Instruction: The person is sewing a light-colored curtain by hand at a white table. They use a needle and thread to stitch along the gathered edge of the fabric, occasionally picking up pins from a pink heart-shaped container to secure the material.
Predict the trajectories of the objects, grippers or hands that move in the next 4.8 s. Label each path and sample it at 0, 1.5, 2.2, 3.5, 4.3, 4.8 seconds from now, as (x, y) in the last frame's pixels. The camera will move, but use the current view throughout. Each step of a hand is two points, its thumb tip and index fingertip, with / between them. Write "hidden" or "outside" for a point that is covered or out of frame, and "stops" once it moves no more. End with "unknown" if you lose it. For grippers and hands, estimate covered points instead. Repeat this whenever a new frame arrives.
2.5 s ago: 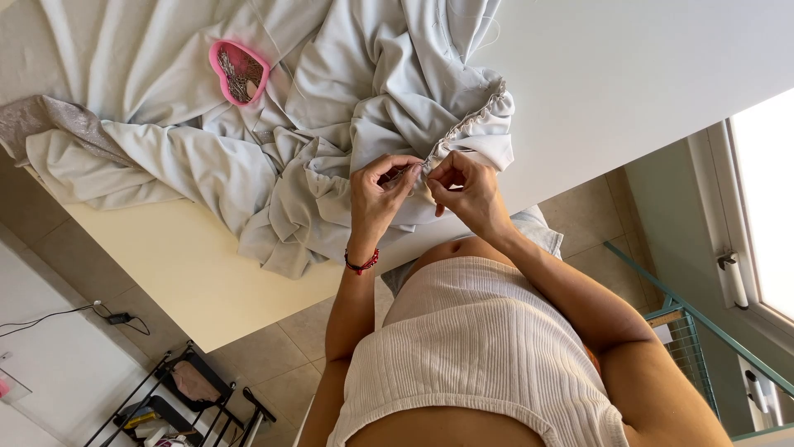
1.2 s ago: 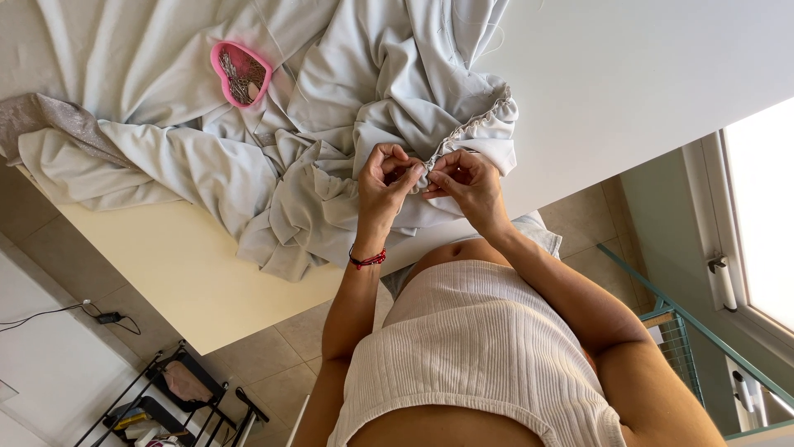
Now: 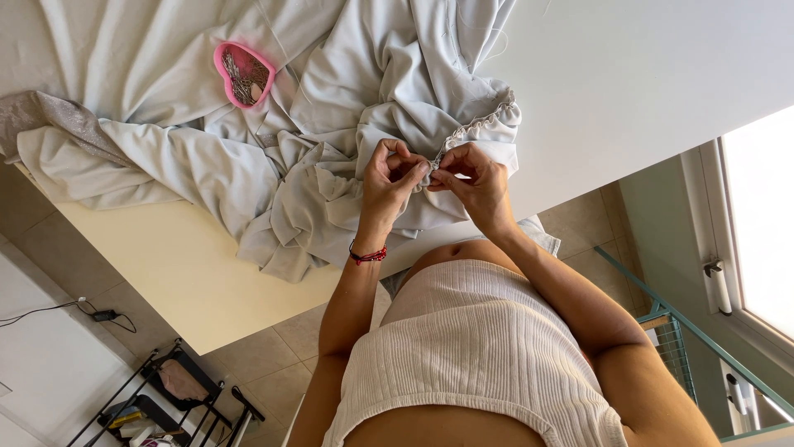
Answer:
left hand: (427, 165)/(408, 157) (418, 166)/(418, 159) (408, 162)/(410, 152) (421, 161)/(415, 154) stops
right hand: (432, 173)/(442, 169) (420, 163)/(414, 167) (432, 158)/(431, 156) (424, 160)/(430, 154) (424, 180)/(428, 182) (423, 180)/(427, 185)

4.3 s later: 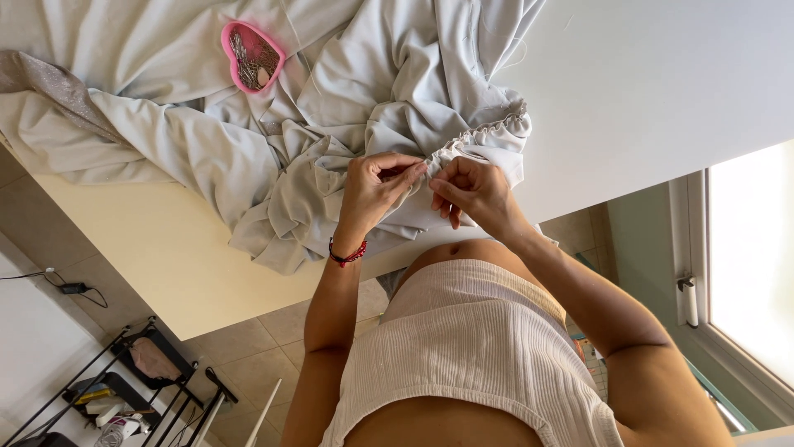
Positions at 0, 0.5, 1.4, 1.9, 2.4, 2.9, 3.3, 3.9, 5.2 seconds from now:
light grey curtain: (323, 120) (324, 121) (327, 121) (328, 122) (328, 121) (329, 120) (329, 122) (330, 122) (324, 138)
left hand: (426, 167)/(427, 165) (430, 166)/(433, 164) (433, 167)/(437, 168) (433, 170)/(438, 169) (437, 171)/(440, 172) (437, 176)/(441, 177) (435, 170)/(438, 171) (435, 173)/(438, 179) (381, 228)/(379, 238)
right hand: (433, 187)/(436, 190) (431, 187)/(434, 192) (437, 193)/(441, 202) (434, 194)/(439, 201) (437, 191)/(440, 197) (435, 186)/(437, 193) (436, 189)/(438, 194) (435, 188)/(438, 191) (454, 177)/(435, 157)

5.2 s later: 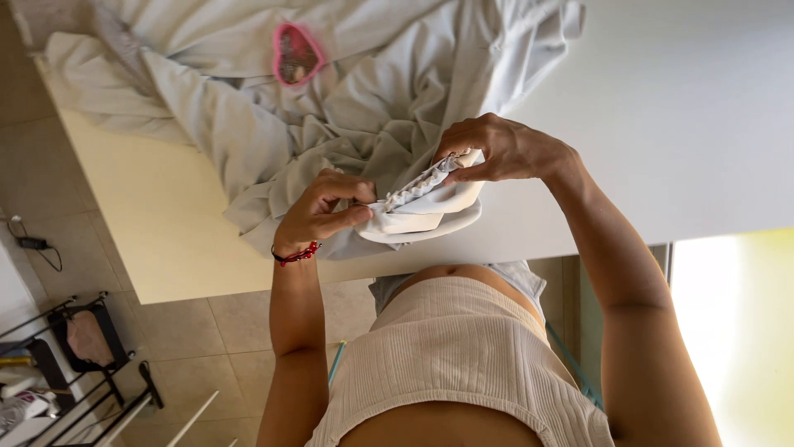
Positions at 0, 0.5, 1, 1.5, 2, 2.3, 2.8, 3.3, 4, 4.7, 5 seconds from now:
light grey curtain: (345, 124) (256, 144) (326, 129) (333, 138) (329, 128) (327, 129) (331, 129) (331, 128) (329, 129) (309, 123) (304, 117)
left hand: (374, 211)/(370, 221) (214, 274)/(225, 272) (324, 198)/(329, 199) (374, 177)/(373, 172) (364, 168)/(376, 173) (367, 172)/(382, 170) (384, 180)/(389, 177) (393, 181)/(397, 178) (392, 183)/(394, 178) (402, 186)/(404, 188) (400, 184)/(404, 185)
right hand: (445, 185)/(433, 166) (388, 188)/(376, 181) (450, 162)/(458, 164) (407, 166)/(406, 159) (394, 180)/(400, 172) (400, 178)/(402, 172) (402, 176)/(402, 169) (410, 180)/(407, 171) (400, 182)/(401, 174) (296, 42)/(294, 46) (312, 33)/(303, 46)

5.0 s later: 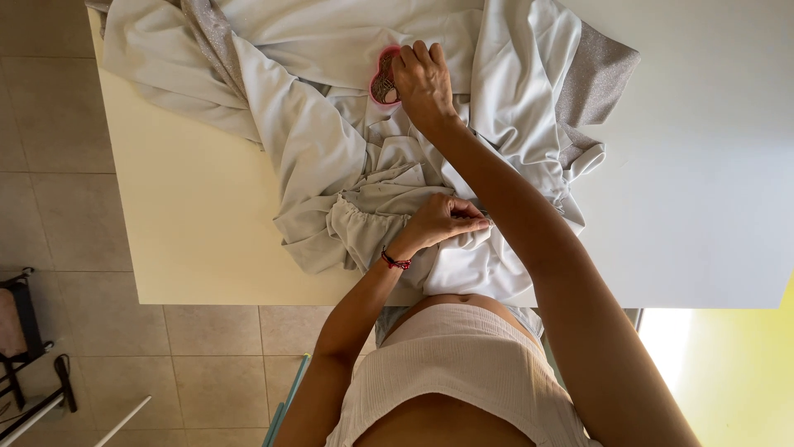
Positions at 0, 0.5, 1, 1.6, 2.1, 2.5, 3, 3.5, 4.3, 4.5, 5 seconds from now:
light grey curtain: (399, 144) (392, 143) (394, 143) (403, 140) (412, 155) (439, 160) (463, 164) (459, 162) (460, 164) (462, 165) (475, 169)
small metal pin: hidden hidden hidden (392, 67) (448, 101) (496, 239) (496, 243) (483, 242) (490, 244) (489, 249) hidden
left hand: (487, 227)/(486, 227) (482, 226)/(478, 230) (482, 228)/(476, 232) (487, 229)/(486, 226) (483, 232)/(484, 227) (496, 229)/(493, 228) (503, 231)/(500, 232) (515, 244)/(519, 243) (492, 233)/(491, 239) stops
right hand: (417, 64)/(405, 73) (418, 70)/(404, 68) (416, 68)/(402, 66) (397, 73)/(393, 63) (452, 108)/(454, 93) (502, 243)/(506, 239) (496, 251)/(507, 243) (484, 246)/(504, 237) (487, 254)/(505, 245) (487, 258)/(505, 248) (520, 251)/(523, 237)

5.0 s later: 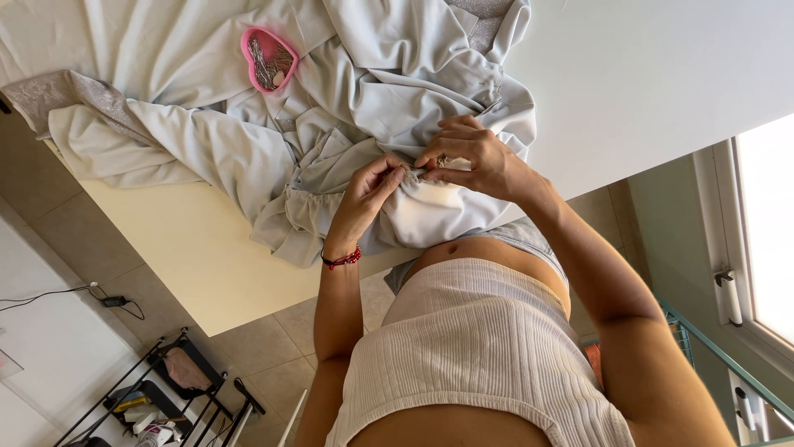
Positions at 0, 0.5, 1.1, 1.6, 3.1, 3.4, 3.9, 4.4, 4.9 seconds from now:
left hand: (401, 169)/(410, 177) (431, 191)/(433, 184) (417, 179)/(421, 178) (426, 187)/(423, 181) (424, 178)/(433, 172) (422, 176)/(433, 168) (420, 181)/(421, 177) (417, 189)/(412, 163) (418, 179)/(425, 172)
right hand: (422, 178)/(423, 162) (415, 162)/(413, 152) (419, 169)/(420, 162) (418, 173)/(419, 165) (452, 171)/(433, 148) (447, 178)/(429, 148) (454, 142)/(444, 133) (454, 155)/(446, 149) (427, 174)/(416, 164)

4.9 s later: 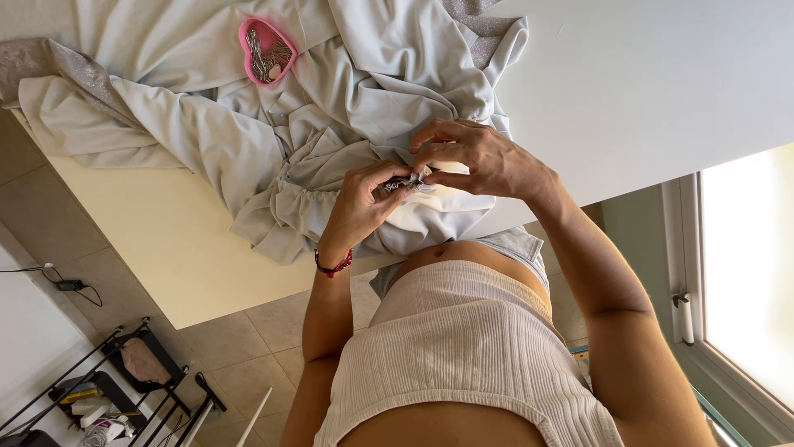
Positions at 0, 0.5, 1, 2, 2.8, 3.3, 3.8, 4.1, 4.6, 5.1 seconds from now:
left hand: (413, 186)/(420, 179) (410, 190)/(415, 183) (420, 184)/(424, 177) (419, 156)/(421, 158) (429, 189)/(442, 188) (402, 153)/(401, 151) (409, 163)/(409, 159) (424, 193)/(420, 167) (414, 161)/(421, 147) (418, 163)/(428, 154)
right hand: (422, 181)/(413, 170) (424, 172)/(426, 168) (426, 184)/(421, 165) (430, 182)/(431, 181) (431, 178)/(428, 178) (501, 238)/(507, 245) (441, 170)/(439, 137) (471, 168)/(473, 160) (458, 128)/(458, 117) (430, 160)/(431, 148)

